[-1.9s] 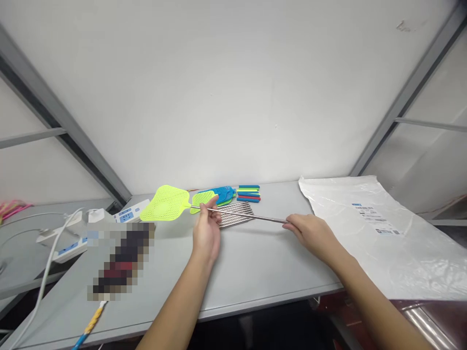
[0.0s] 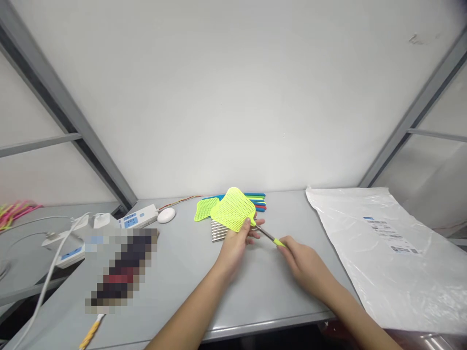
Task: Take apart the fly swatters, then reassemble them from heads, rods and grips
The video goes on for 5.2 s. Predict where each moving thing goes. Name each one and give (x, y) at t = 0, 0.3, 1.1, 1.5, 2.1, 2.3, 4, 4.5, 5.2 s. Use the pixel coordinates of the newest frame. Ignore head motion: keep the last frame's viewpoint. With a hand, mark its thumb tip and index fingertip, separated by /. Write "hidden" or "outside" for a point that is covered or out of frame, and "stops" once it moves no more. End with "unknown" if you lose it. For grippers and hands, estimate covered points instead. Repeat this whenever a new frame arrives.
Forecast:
lime green fly swatter: (257, 227) (291, 209) (288, 215) (290, 215) (283, 216) stops
telescopic metal rod: (247, 231) (247, 231) (247, 231) (247, 231) (247, 231) (247, 231) (246, 245) (231, 217) (203, 219)
blue handle grip: (254, 209) (254, 209) (254, 209) (254, 209) (254, 209) (254, 209) hidden (252, 204) (246, 227)
left hand: (250, 219)/(257, 215) (251, 223)/(257, 223) (243, 234)/(247, 230) (261, 255)/(269, 243) (231, 290)/(223, 258) (231, 283)/(216, 254) (240, 240)/(240, 241) (228, 225)/(232, 215) (202, 213)/(202, 215)
right hand: (281, 244)/(280, 249) (302, 228)/(305, 238) (296, 229)/(298, 234) (298, 231)/(300, 225) (256, 271)/(268, 243) (255, 273)/(267, 243) unknown

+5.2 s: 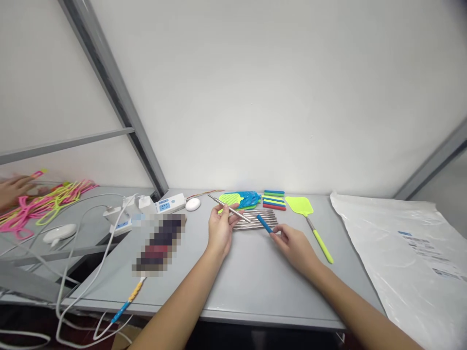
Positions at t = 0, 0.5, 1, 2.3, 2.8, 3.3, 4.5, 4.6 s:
telescopic metal rod: (230, 209) (232, 208) (233, 210) (241, 202) (246, 203) (242, 207) (250, 211) (251, 209)
blue handle grip: (265, 224) (260, 239) (262, 234) (264, 227) (265, 227) (261, 231) stops
left hand: (228, 204)/(226, 206) (229, 204)/(227, 205) (229, 204)/(227, 205) (241, 198)/(238, 200) (232, 195)/(239, 197) (233, 194)/(241, 196) (244, 196)/(250, 207) (246, 195)/(254, 206)
right hand: (274, 234)/(274, 236) (267, 244)/(268, 246) (270, 236)/(266, 237) (270, 227)/(262, 227) (270, 227)/(263, 228) (266, 231)/(260, 235) (263, 230)/(261, 242) (262, 231)/(261, 241)

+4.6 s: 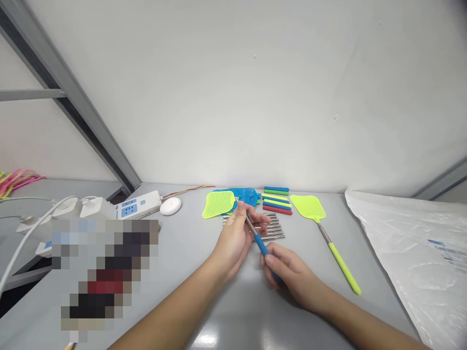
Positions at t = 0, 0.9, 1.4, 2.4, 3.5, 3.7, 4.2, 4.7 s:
telescopic metal rod: (251, 226) (308, 211) (320, 225) (318, 230) (308, 240) (307, 236) (312, 236) (322, 226)
blue handle grip: (263, 249) (288, 238) (296, 243) (292, 246) (291, 260) (291, 259) (294, 258) (300, 242)
telescopic metal rod: (255, 241) (255, 241) (255, 241) (255, 241) (255, 241) (255, 241) (257, 248) (255, 255)
left hand: (243, 202)/(256, 217) (285, 252)/(288, 259) (284, 257)/(270, 270) (274, 244)/(273, 258) (274, 236)/(273, 241) (275, 237)/(274, 242) (281, 249)/(283, 253) (288, 254)/(285, 259)
right hand: (266, 255)/(264, 268) (292, 232)/(285, 236) (325, 209)/(308, 222) (324, 212)/(312, 230) (292, 230)/(300, 253) (292, 229)/(297, 251) (298, 224)/(302, 247) (328, 206)/(317, 225)

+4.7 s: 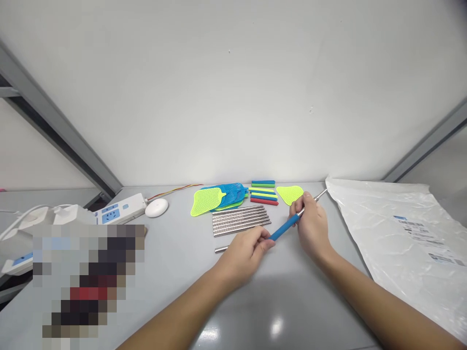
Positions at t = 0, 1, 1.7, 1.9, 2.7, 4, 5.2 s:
telescopic metal rod: (302, 211) (280, 221) (261, 246) (258, 250) (259, 256) (279, 230) (220, 193)
blue handle grip: (284, 228) (256, 224) (236, 248) (233, 248) (237, 255) (259, 229) (208, 210)
telescopic metal rod: (243, 245) (251, 238) stops
left hand: (273, 240)/(271, 245) (235, 224)/(233, 238) (215, 193)/(238, 213) (207, 192)/(237, 213) (210, 198)/(238, 226) (243, 222)/(233, 236) (220, 207)/(219, 217)
right hand: (306, 193)/(298, 211) (287, 221)/(294, 232) (262, 248)/(270, 257) (259, 253)/(267, 260) (256, 260)/(267, 265) (275, 233)/(284, 239) (247, 189)/(242, 191)

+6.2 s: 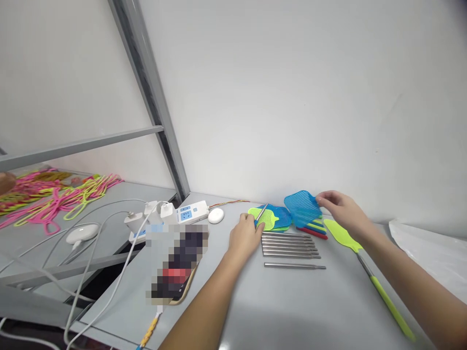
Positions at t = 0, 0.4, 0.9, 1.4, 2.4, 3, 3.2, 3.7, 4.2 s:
telescopic metal rod: (260, 215) (291, 226) (305, 236) (307, 239) (312, 247) (313, 253) (314, 258) (298, 236) (307, 243)
blue handle grip: (255, 224) (279, 238) (281, 236) (283, 235) (284, 237) (287, 238) (289, 240) hidden hidden
blue swatter head: (303, 208) (350, 228) (354, 249) (343, 245) (400, 318) (401, 302) (393, 302) (354, 250) (360, 232)
left hand: (263, 222)/(255, 224) (289, 233)/(285, 243) (295, 242)/(297, 233) (293, 240)/(301, 232) (295, 240)/(303, 240) (292, 244)/(300, 248) (294, 245)/(300, 251) (288, 235)/(290, 235) (300, 249)/(295, 254)
right hand: (318, 196)/(317, 199) (369, 210)/(365, 205) (343, 246)/(340, 243) (348, 249)/(340, 253) (336, 251)/(328, 255) (331, 265)/(327, 273) (326, 271)/(330, 277) (338, 240)/(318, 241) (342, 234)/(335, 238)

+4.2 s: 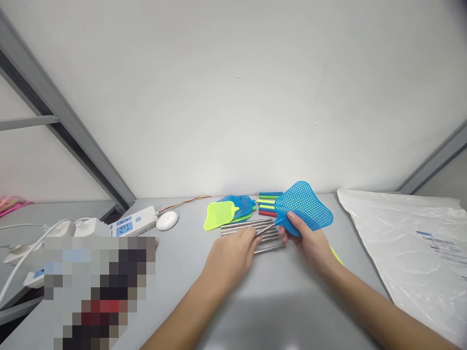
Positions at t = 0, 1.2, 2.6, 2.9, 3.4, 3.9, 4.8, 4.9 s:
telescopic metal rod: (261, 231) (250, 223) (246, 235) (246, 232) (226, 226) (232, 220) (210, 210) (204, 211)
blue handle grip: hidden (259, 247) (261, 247) (263, 241) (266, 249) (275, 245) (279, 241) (280, 242)
blue swatter head: (304, 208) (232, 177) (204, 201) (195, 201) (157, 189) (162, 184) (96, 166) (71, 165)
left hand: (255, 239)/(252, 245) (251, 223)/(261, 223) (234, 215)/(248, 228) (226, 211)/(243, 223) (189, 195)/(203, 204) (229, 211)/(244, 222) (225, 211)/(240, 220) (201, 204)/(216, 213)
right hand: (291, 214)/(287, 219) (256, 254)/(256, 228) (260, 252)/(250, 244) (264, 250)/(254, 241) (263, 255)/(258, 260) (268, 245)/(268, 255) (272, 243)/(274, 253) (275, 243)/(278, 252)

